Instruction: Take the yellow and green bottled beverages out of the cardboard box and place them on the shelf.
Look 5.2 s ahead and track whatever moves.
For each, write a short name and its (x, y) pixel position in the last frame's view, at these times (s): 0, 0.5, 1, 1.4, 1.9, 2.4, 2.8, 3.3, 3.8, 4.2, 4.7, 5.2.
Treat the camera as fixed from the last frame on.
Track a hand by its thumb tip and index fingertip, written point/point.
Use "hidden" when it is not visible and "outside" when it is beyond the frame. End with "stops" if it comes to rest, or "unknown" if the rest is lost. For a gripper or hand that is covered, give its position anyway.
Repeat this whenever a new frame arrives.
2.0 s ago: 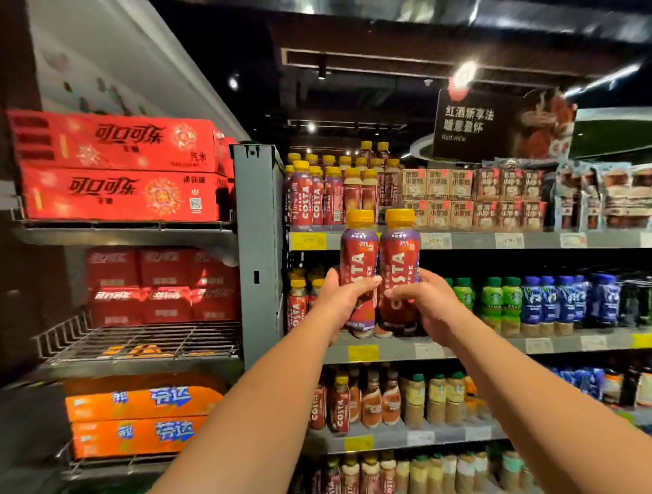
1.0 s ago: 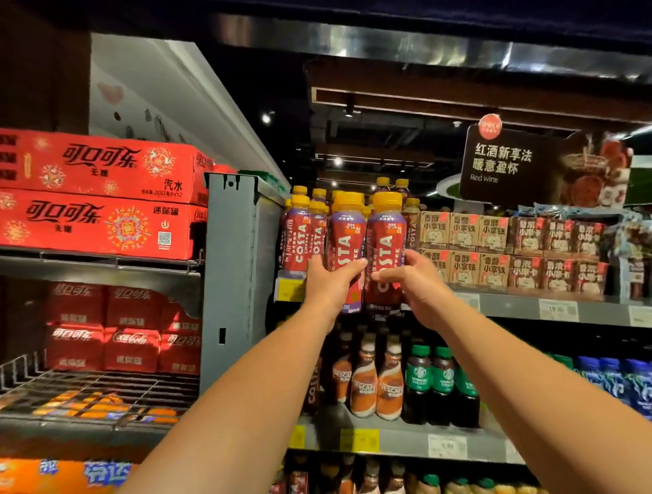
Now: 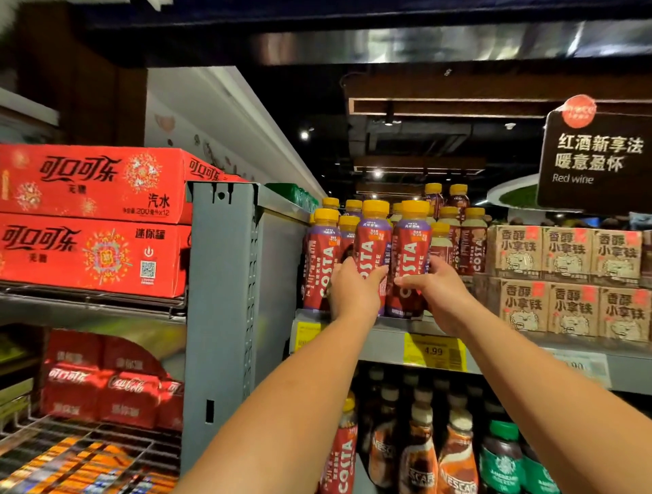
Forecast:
red and purple Costa bottle with yellow cap: (373, 256) (366, 263) (358, 263) (348, 261) (346, 260) (344, 265) stops
red and purple Costa bottle with yellow cap: (411, 259) (402, 266) (393, 264) (383, 263) stops
left hand: (383, 261)/(362, 264) (377, 272)/(351, 270) (369, 274)/(341, 266) (356, 273)/(331, 266) (353, 275)/(327, 264) (391, 330)/(377, 324) (452, 449)/(435, 445) outside unknown
right hand: (390, 279)/(401, 262) (386, 293)/(392, 275) (381, 296)/(398, 282) (368, 294)/(391, 286) (366, 291)/(386, 288) (426, 326)/(446, 326) (498, 460)/(532, 473) outside unknown

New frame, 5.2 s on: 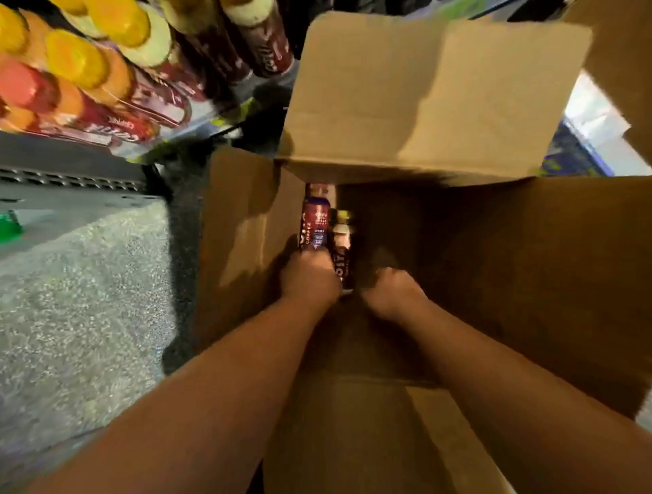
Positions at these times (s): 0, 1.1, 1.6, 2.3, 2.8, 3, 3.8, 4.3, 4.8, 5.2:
red Costa bottle with pink-red cap: (316, 224) (331, 240) (346, 236) hidden hidden hidden hidden hidden hidden hidden
cream Costa latte bottle with yellow cap: (342, 252) (365, 249) (408, 254) hidden hidden hidden hidden hidden hidden hidden
left hand: (334, 271)/(326, 253) (344, 255)/(328, 241) (367, 269)/(339, 238) unknown
right hand: (356, 288)/(363, 286) (349, 269)/(360, 254) (369, 299)/(402, 258) unknown

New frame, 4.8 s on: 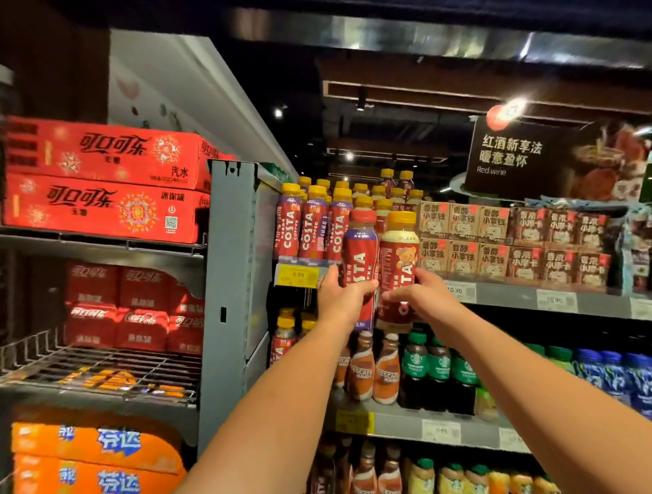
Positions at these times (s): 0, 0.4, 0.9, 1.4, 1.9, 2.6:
red Costa bottle with pink-red cap: (360, 270) (372, 235) (377, 218) (368, 229) stops
cream Costa latte bottle with yellow cap: (398, 272) (404, 239) (407, 222) (395, 225) (391, 232) (390, 230)
left hand: (375, 280)/(358, 267) (384, 241)/(370, 234) (388, 222)/(368, 215) (375, 235)/(355, 231) (374, 237)/(353, 231) (373, 247)/(352, 238)
right hand: (384, 297)/(383, 279) (389, 256)/(392, 244) (391, 234)/(398, 223) (382, 239)/(389, 229) (379, 249)/(394, 236) (374, 253)/(395, 242)

